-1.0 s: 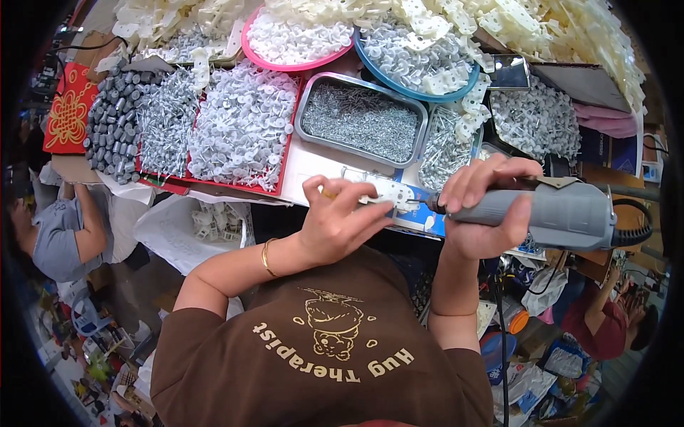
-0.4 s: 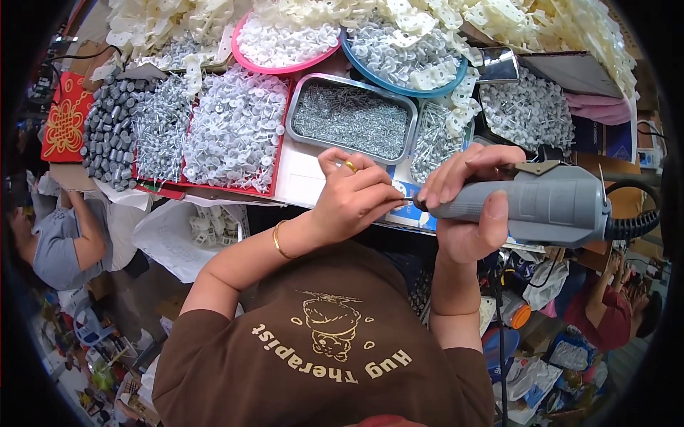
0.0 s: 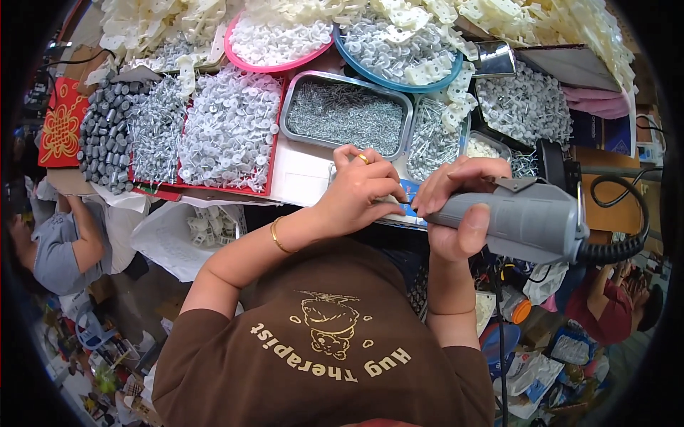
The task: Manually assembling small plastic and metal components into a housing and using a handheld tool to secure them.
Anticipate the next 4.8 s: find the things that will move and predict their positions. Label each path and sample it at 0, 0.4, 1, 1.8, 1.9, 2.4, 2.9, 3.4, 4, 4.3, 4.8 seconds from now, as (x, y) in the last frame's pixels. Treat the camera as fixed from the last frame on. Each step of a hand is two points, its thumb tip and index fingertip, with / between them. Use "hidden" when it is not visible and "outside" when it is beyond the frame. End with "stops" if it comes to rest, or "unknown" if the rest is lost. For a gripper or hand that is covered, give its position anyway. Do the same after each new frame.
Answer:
gray electric screwdriver: (513, 219) (489, 203) (479, 207) (509, 231) (500, 225) (500, 218) (450, 166) (380, 169) (413, 211) (434, 192) (568, 101)
white plastic housing assembly: (387, 194) (388, 191) (390, 193) (389, 193) (389, 192) (392, 192) (369, 185) (349, 189) (369, 186) (367, 185) (319, 184)
left hand: (397, 210)/(397, 201) (393, 205)/(397, 183) (393, 206)/(399, 184) (394, 215)/(400, 203) (394, 213)/(403, 200) (393, 204)/(398, 178) (360, 205)/(360, 177) (364, 202)/(355, 174) (365, 203)/(356, 179) (361, 204)/(361, 175) (291, 187)/(303, 162)
right hand: (478, 209)/(460, 168) (450, 203)/(437, 164) (453, 188)/(456, 170) (484, 224)/(457, 177) (472, 214)/(452, 176) (475, 198)/(454, 167) (414, 187)/(410, 160) (336, 196)/(348, 164) (391, 198)/(393, 172) (385, 199)/(391, 172) (559, 90)/(558, 96)

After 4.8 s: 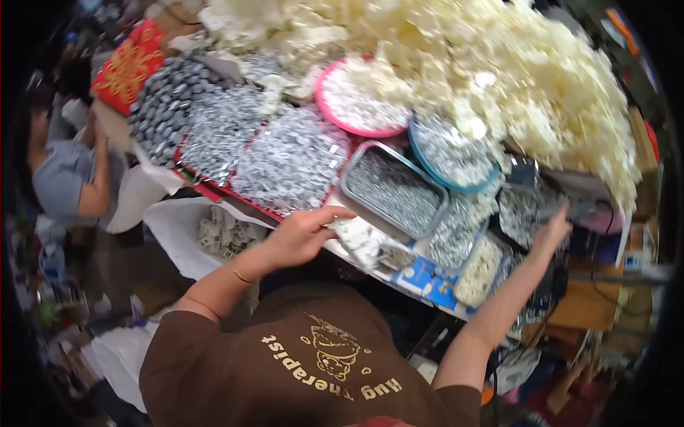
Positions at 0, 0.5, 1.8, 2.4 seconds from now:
gray electric screwdriver: (569, 209) (541, 209) stops
white plastic housing assembly: (356, 239) (236, 221) hidden hidden
cream plastic housing plate: (271, 95) (271, 95) (271, 95) (285, 107)
left hand: (330, 234)/(348, 217) (219, 218)/(225, 195) (253, 95)/(248, 93) (284, 110)/(273, 100)
right hand: (564, 198)/(562, 203) (529, 256)/(528, 259) (500, 275)/(505, 276) (518, 273)/(520, 273)

